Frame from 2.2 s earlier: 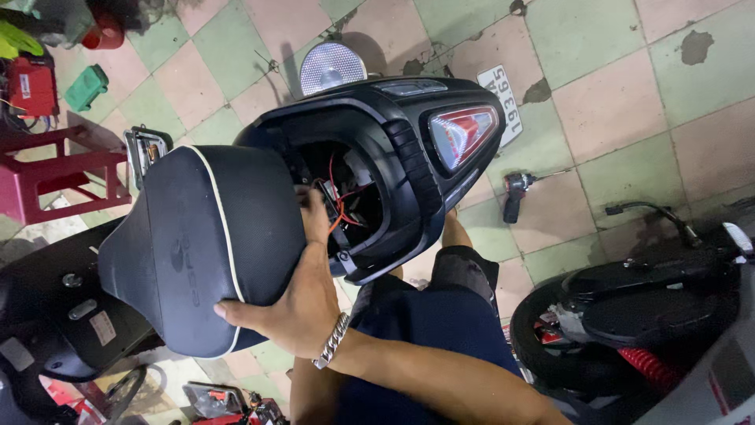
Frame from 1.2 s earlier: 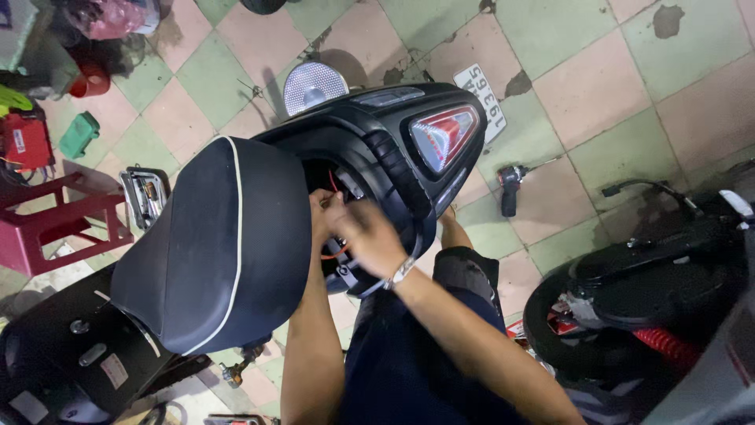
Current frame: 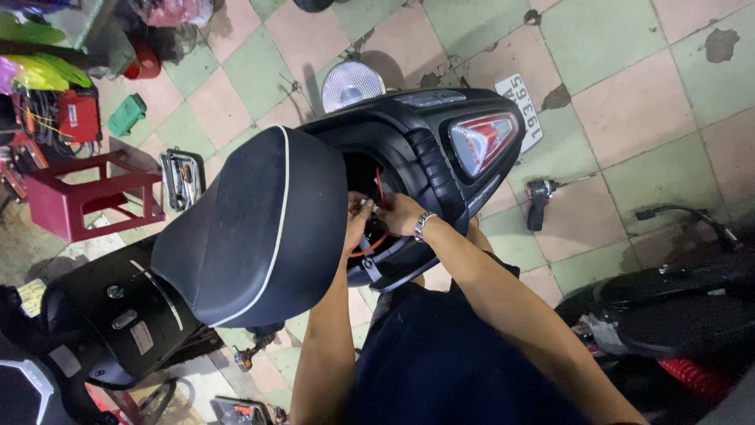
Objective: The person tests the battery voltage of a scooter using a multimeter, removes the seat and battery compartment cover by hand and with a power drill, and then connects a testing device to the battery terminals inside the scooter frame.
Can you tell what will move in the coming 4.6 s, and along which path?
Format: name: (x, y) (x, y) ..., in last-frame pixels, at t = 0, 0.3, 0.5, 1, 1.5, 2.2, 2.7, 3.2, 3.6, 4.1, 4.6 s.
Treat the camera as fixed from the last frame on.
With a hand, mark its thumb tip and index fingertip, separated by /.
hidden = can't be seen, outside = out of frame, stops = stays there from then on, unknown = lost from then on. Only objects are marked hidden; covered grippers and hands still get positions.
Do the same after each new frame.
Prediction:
left hand: (371, 202)/(367, 198) (365, 195)/(350, 199) (361, 198)/(356, 205) (367, 199)/(365, 207) (369, 194)/(365, 200) (359, 215)/(357, 212) (369, 219)/(363, 214) (371, 223)/(362, 218) (370, 223)/(359, 220) (366, 220)/(359, 218) (371, 238)/(366, 231)
right hand: (378, 210)/(379, 214) (376, 214)/(377, 214) (375, 213)/(379, 216) (375, 216)/(388, 220) (382, 217)/(387, 224) (368, 203)/(372, 204) (366, 206)/(368, 202) (374, 204)/(375, 206) (377, 199)/(381, 202) (377, 218)/(381, 212) (379, 221)/(388, 216)

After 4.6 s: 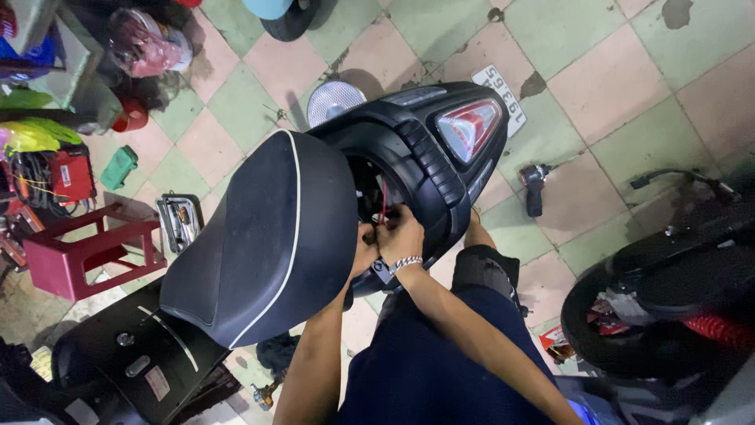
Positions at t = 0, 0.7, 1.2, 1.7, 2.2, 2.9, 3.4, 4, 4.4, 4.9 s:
black scooter seat with white piping: (265, 240) (262, 247) (220, 285) (223, 421) outside (309, 355) (288, 364) stops
left hand: (377, 238)/(370, 233) (328, 230)/(323, 218) (247, 355)/(277, 320) outside/(302, 406) outside (349, 372)/(358, 357) (347, 362)/(352, 356) (279, 302)/(277, 300) (285, 296)/(284, 294) (285, 299)/(284, 296)
right hand: (382, 220)/(390, 214) (367, 237)/(378, 204) (252, 164)/(273, 164) (280, 337)/(278, 256) outside/(278, 381) (357, 348)/(352, 308) (344, 362)/(350, 355) (303, 307)/(301, 298) (294, 282)/(282, 275) (300, 264)/(304, 263)

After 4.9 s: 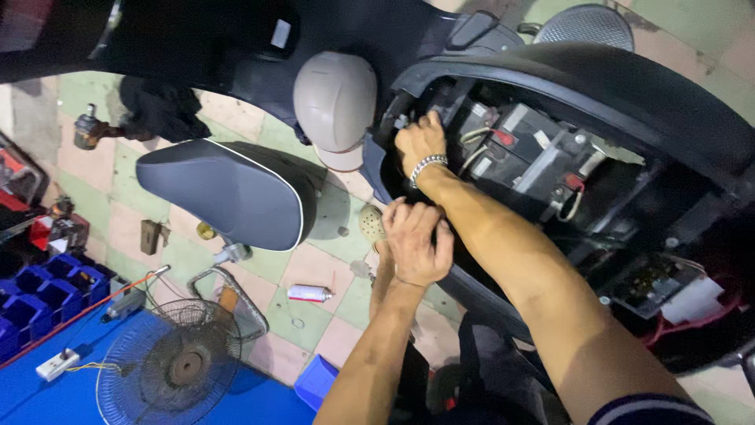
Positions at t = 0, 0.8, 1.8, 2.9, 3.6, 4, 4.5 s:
left hand: (446, 223)/(444, 213) (441, 227)/(437, 218) (444, 225)/(439, 221) (449, 217)/(442, 209) (499, 149)/(493, 137) (489, 130)/(481, 129) (492, 131)/(486, 129)
right hand: (407, 142)/(409, 145) (403, 134)/(407, 141) (405, 135)/(409, 144) (505, 316)/(515, 280) (459, 304)/(483, 290) (487, 300)/(506, 288) (490, 285)/(500, 283)

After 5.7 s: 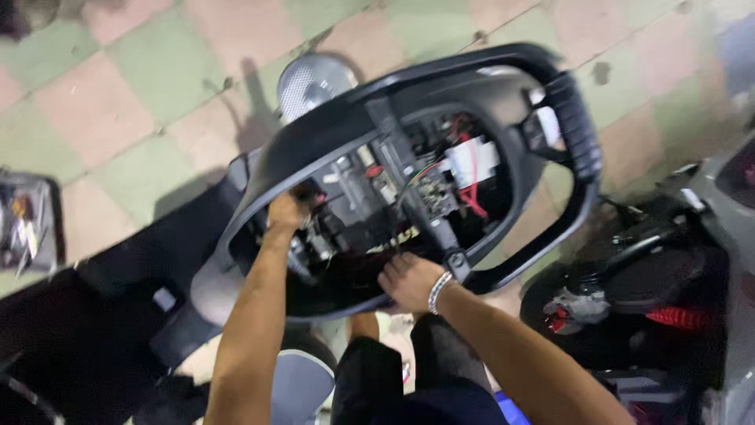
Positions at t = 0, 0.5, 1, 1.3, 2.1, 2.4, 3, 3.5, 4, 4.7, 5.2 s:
left hand: (315, 202)/(301, 190) (322, 218)/(322, 203) (320, 220)/(317, 220) (322, 214)/(322, 213) (334, 218)/(334, 219) (344, 221)/(342, 221) (402, 226)/(403, 216) (366, 239)/(356, 228) outside outside outside
right hand: (389, 312)/(389, 280) (386, 313)/(393, 280) (391, 314)/(390, 277) (393, 312)/(389, 277) (387, 312)/(389, 277) (384, 316)/(387, 279) (385, 314)/(392, 280) (374, 329)/(384, 292) (379, 361)/(353, 338) outside outside

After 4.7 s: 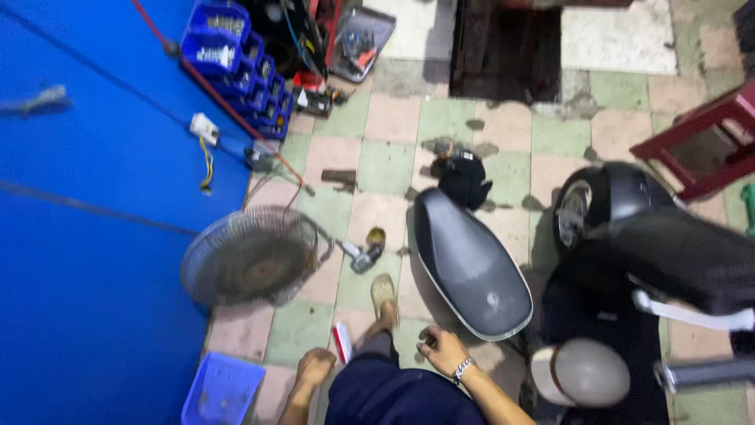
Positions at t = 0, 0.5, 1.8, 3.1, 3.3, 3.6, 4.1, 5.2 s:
left hand: (340, 351)/(335, 356) (370, 163)/(367, 162) outside outside outside outside outside outside
right hand: (420, 346)/(424, 339) (404, 183)/(410, 182) outside outside outside outside outside outside

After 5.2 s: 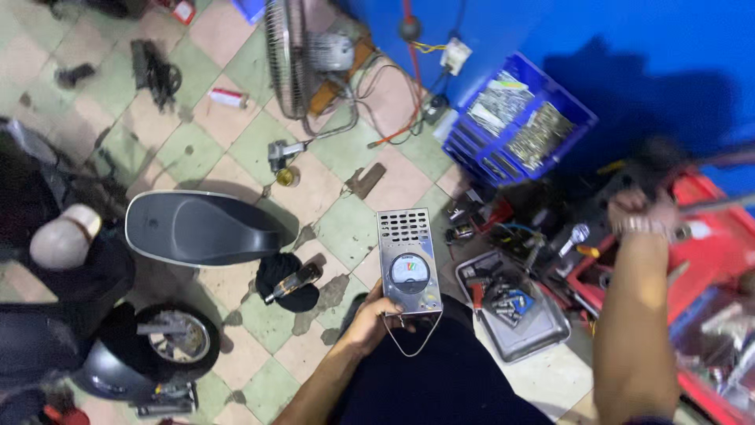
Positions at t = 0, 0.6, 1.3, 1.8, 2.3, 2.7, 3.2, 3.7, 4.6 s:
metal battery tester with dial and cables: (408, 260) (338, 178) (450, 193) (426, 187) (358, 176) (267, 165) (85, 108) outside outside
long screwdriver: hidden hidden (633, 212) (467, 185) (399, 128) (281, 112) (77, 41) outside outside
left hand: (397, 306)/(405, 275) (329, 218)/(345, 198) (432, 234)/(441, 219) (404, 230)/(409, 208) (345, 237)/(349, 196) (293, 233)/(293, 216) (221, 214)/(222, 212) (123, 155)/(136, 164) outside
right hand: (667, 182)/(650, 186) (490, 233)/(477, 230) (649, 197)/(630, 195) (459, 226)/(463, 230) (379, 194)/(387, 198) (283, 180)/(286, 177) (99, 123)/(106, 117) outside outside

